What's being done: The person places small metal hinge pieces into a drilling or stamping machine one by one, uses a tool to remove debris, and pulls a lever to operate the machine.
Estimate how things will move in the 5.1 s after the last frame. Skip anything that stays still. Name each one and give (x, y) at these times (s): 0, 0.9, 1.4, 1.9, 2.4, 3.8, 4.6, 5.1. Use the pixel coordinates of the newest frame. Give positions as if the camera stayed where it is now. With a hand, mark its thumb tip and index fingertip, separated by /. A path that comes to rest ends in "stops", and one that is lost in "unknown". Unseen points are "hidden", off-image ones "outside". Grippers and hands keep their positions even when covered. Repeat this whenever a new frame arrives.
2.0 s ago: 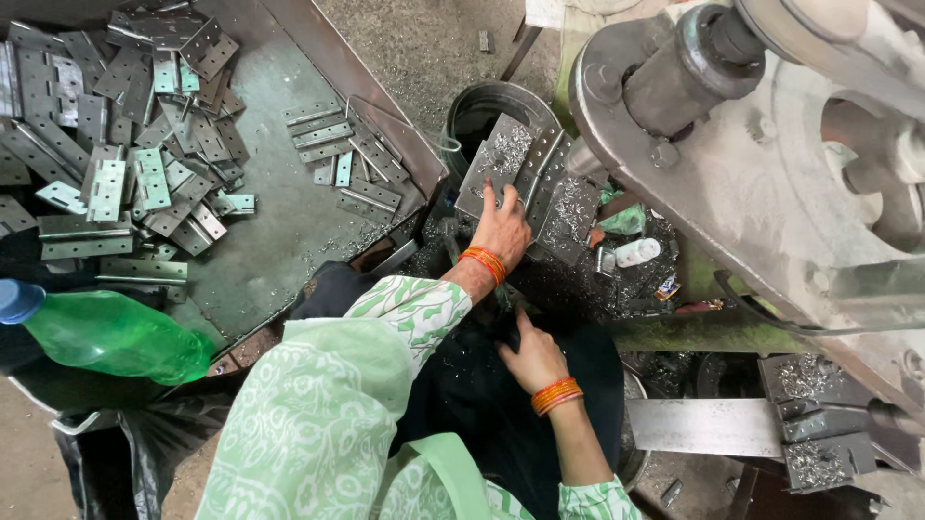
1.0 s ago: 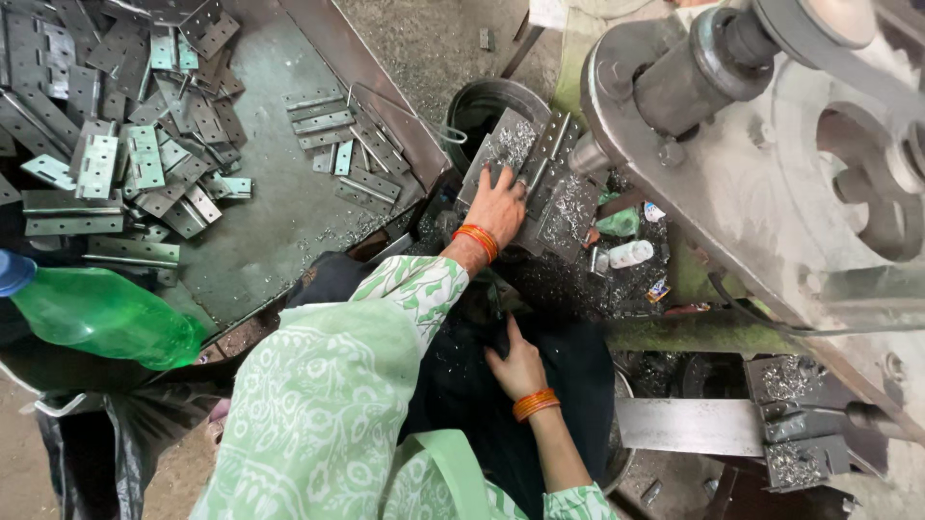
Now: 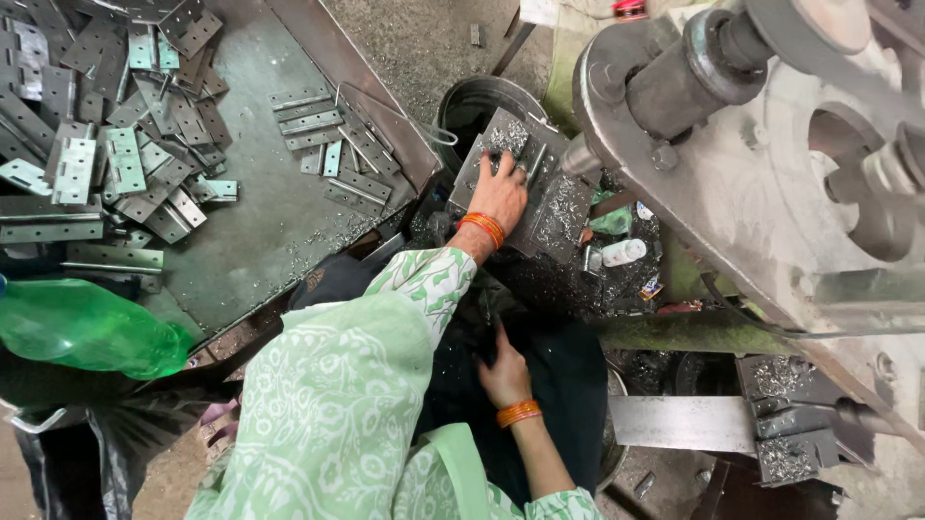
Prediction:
steel hinge with holes: (536, 165) (534, 177) (540, 167) (515, 209) (507, 232) (513, 207) (517, 196) (524, 184)
left hand: (515, 198)/(513, 191) (512, 211)/(511, 198) (519, 200)/(516, 189) (486, 248)/(484, 235) (491, 244)/(498, 226) (498, 237)/(496, 226) (506, 235)/(501, 225) (508, 217)/(505, 208)

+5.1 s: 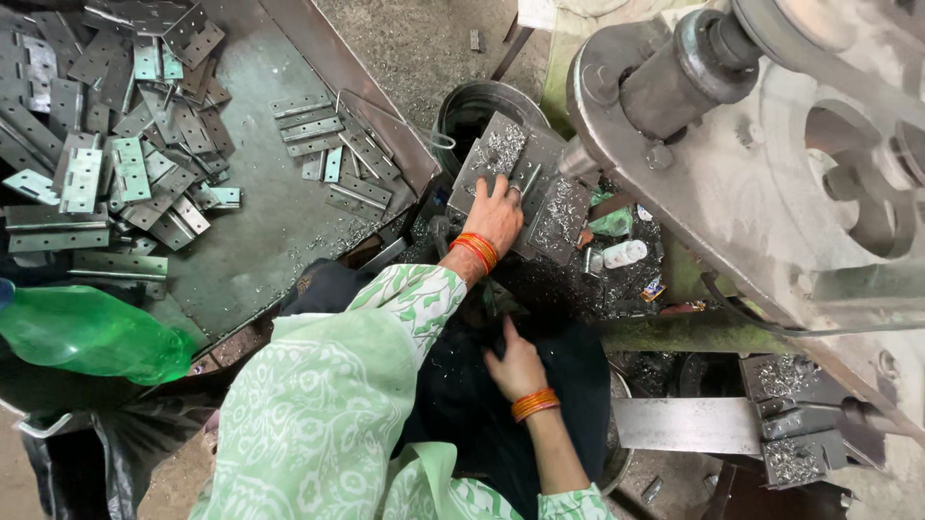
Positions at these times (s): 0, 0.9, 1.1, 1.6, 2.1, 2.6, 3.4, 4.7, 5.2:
bent metal lever with cloth-wrapped grip: (494, 300) (486, 302) (497, 299) (493, 304) (482, 281) (482, 283) (491, 289) (483, 296) (484, 302)
steel hinge with holes: (528, 185) (531, 166) (534, 162) (536, 162) (536, 162) (536, 162) (536, 162) (536, 162) hidden
steel hinge with holes: (358, 198) (358, 198) (358, 198) (358, 198) (370, 193) (295, 248) (495, 209) (514, 205) (525, 195)
left hand: (512, 218)/(509, 209) (510, 218)/(508, 206) (516, 208)/(515, 193) (492, 197)/(488, 188) (357, 210)/(366, 189) (278, 267)/(267, 241) (478, 198)/(485, 171) (495, 227)/(491, 220) (497, 227)/(492, 217)
right hand: (486, 350)/(509, 311) (475, 353)/(500, 314) (491, 344)/(514, 309) (482, 352)/(507, 312) (497, 331)/(514, 297) (498, 335)/(511, 299) (487, 339)/(505, 300) (479, 344)/(501, 304) (473, 359)/(499, 317)

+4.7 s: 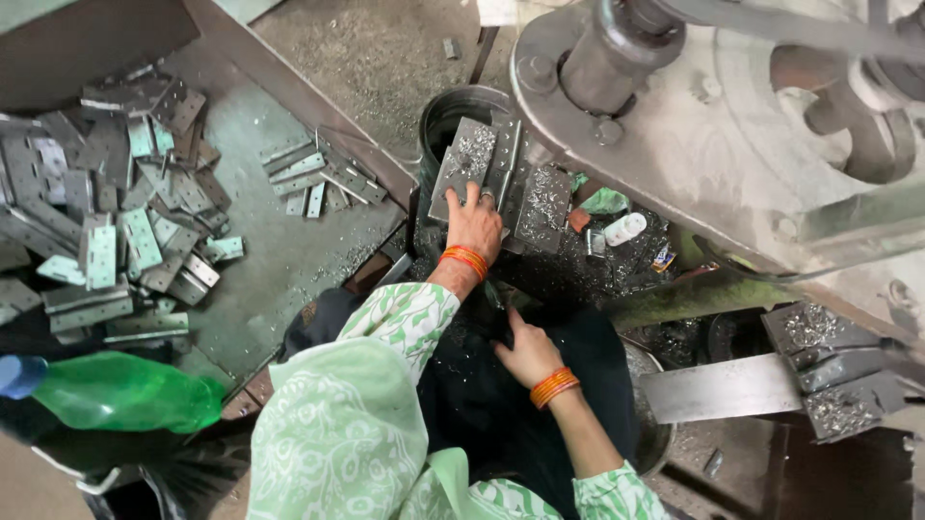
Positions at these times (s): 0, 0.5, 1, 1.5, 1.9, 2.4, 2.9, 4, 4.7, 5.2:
bent metal lever with cloth-wrapped grip: (493, 296) (499, 302) (498, 295) (498, 294) (499, 300) (495, 315) (499, 301) (497, 291) stops
steel hinge with holes: (503, 202) (511, 190) (511, 191) (510, 189) (517, 177) (517, 176) (519, 162) (498, 223) (519, 223) (495, 205)
left hand: (492, 227)/(488, 220) (494, 226)/(488, 217) (492, 226)/(487, 217) (489, 223)/(488, 209) (494, 213)/(492, 200) (500, 206)/(495, 195) (506, 205)/(504, 191) (482, 253)/(483, 237) (475, 217)/(474, 188) (487, 237)/(485, 222)
right hand: (496, 344)/(513, 301) (494, 359)/(514, 314) (496, 356)/(513, 311) (497, 347)/(515, 305) (492, 363)/(514, 316) (489, 371)/(510, 328) (496, 358)/(514, 315) (496, 334)/(513, 300) (530, 249)/(530, 229) (510, 296)/(519, 258)

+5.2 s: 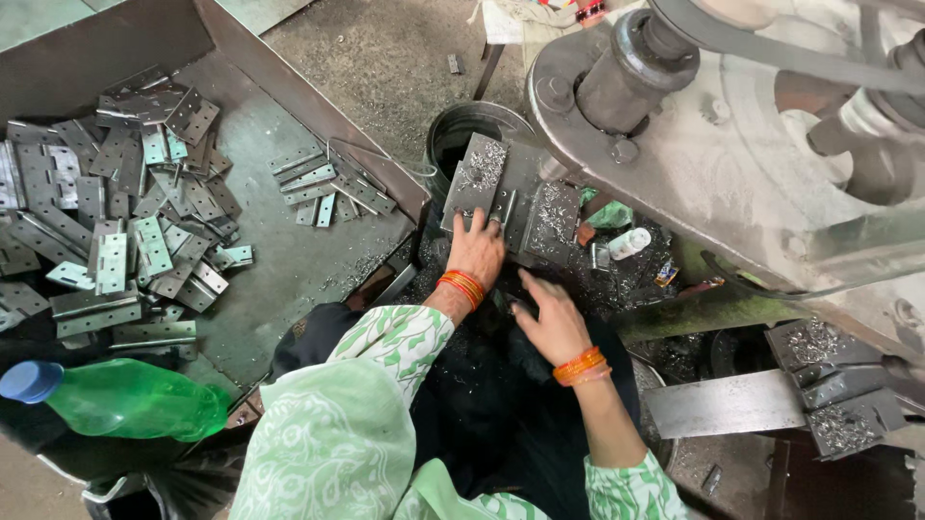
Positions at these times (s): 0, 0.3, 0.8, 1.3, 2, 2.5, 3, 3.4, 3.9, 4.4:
bent metal lever with cloth-wrapped grip: (499, 303) (497, 322) (503, 313) (506, 311) (502, 318) (497, 303) (487, 291) (489, 288) (492, 294) (498, 288)
steel hinge with holes: (503, 220) (510, 212) (513, 202) (517, 188) (520, 182) (524, 173) stops
steel hinge with holes: (296, 162) (296, 162) (296, 162) (296, 162) (296, 162) (296, 162) (296, 162) (296, 162) (296, 162) (322, 161)
small bunch of steel hinges: (332, 191) (332, 191) (332, 191) (332, 191) (332, 191) (332, 191) (350, 194) (349, 202) (318, 271) (304, 277)
left hand: (494, 251)/(493, 236) (498, 248)/(498, 235) (504, 231)/(503, 216) (506, 220)/(505, 209) (511, 224)/(511, 207) (474, 185)/(462, 173) (382, 210)/(367, 191) (373, 218)/(363, 188) (340, 267)/(328, 259) (323, 173)/(322, 161)
right hand: (516, 309)/(526, 272) (492, 376)/(512, 332) (504, 368)/(520, 324) (506, 367)/(522, 324) (503, 372)/(518, 328) (510, 356)/(523, 313) (514, 337)/(520, 303) (518, 340)/(523, 306) stops

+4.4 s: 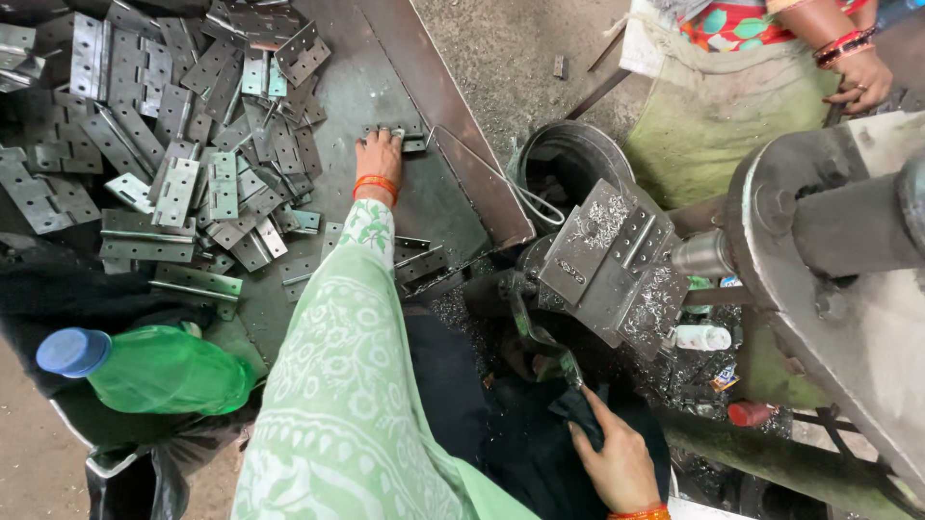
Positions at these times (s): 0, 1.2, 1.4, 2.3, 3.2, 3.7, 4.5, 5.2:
bent metal lever with cloth-wrapped grip: (559, 355) (561, 397) (565, 384) (536, 389) (545, 395) (533, 385) (535, 384) (557, 380)
steel hinge with holes: (400, 142) (635, 332) (632, 327) (625, 317) (621, 287) (625, 273) (640, 260) (610, 354)
left hand: (392, 150)/(396, 136) (580, 355)/(595, 331) (580, 338)/(594, 315) (574, 315)/(588, 292) (578, 293)/(579, 277) (576, 291)/(578, 275) (590, 280)/(593, 259) (557, 345)/(567, 321)
right hand: (571, 427)/(585, 386) (554, 426)/(571, 396) (553, 426)/(568, 394) (509, 444)/(546, 401) (526, 445)/(560, 400) (507, 446)/(543, 402) (510, 443)/(547, 400) (541, 430)/(572, 383)

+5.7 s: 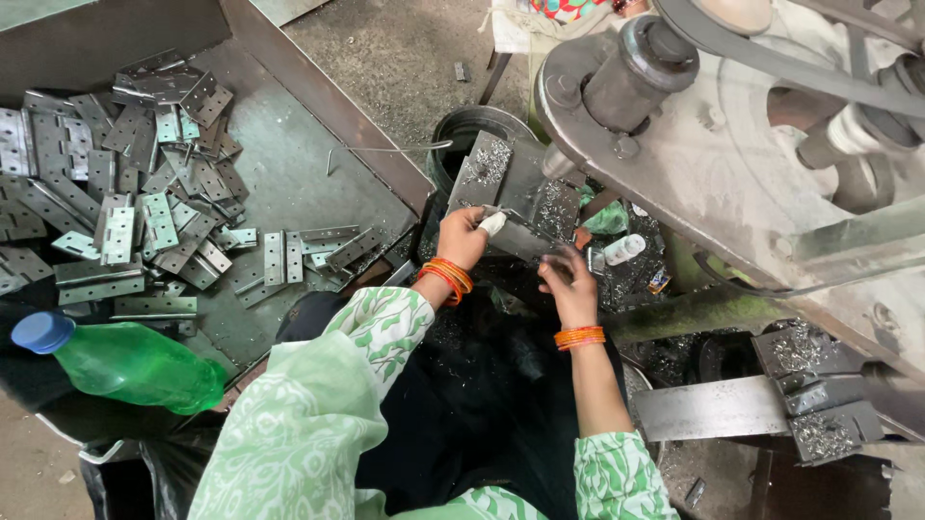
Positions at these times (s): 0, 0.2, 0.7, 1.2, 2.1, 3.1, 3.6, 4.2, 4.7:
bent metal lever with cloth-wrapped grip: (507, 303) (507, 303) (507, 303) (494, 317) (501, 318) (495, 315) (502, 302) (505, 304) (496, 292)
steel hinge with holes: (526, 243) (538, 236) (507, 227) (512, 210) (517, 202) (522, 184) (523, 173) (525, 167) (530, 167)
left hand: (501, 220)/(498, 214) (510, 219)/(508, 206) (499, 247)/(497, 230) (501, 236)/(501, 217) (508, 224)/(507, 207) (509, 220)/(508, 199) (514, 215)/(512, 193) (515, 209)/(513, 192) (473, 192)/(469, 183)
right hand: (543, 264)/(556, 244) (563, 243)/(571, 233) (515, 280)/(522, 253) (486, 370)/(509, 327) (495, 361)/(515, 315) (488, 369)/(508, 323) (498, 351)/(515, 311) (501, 351)/(517, 309) (507, 344)/(522, 304)

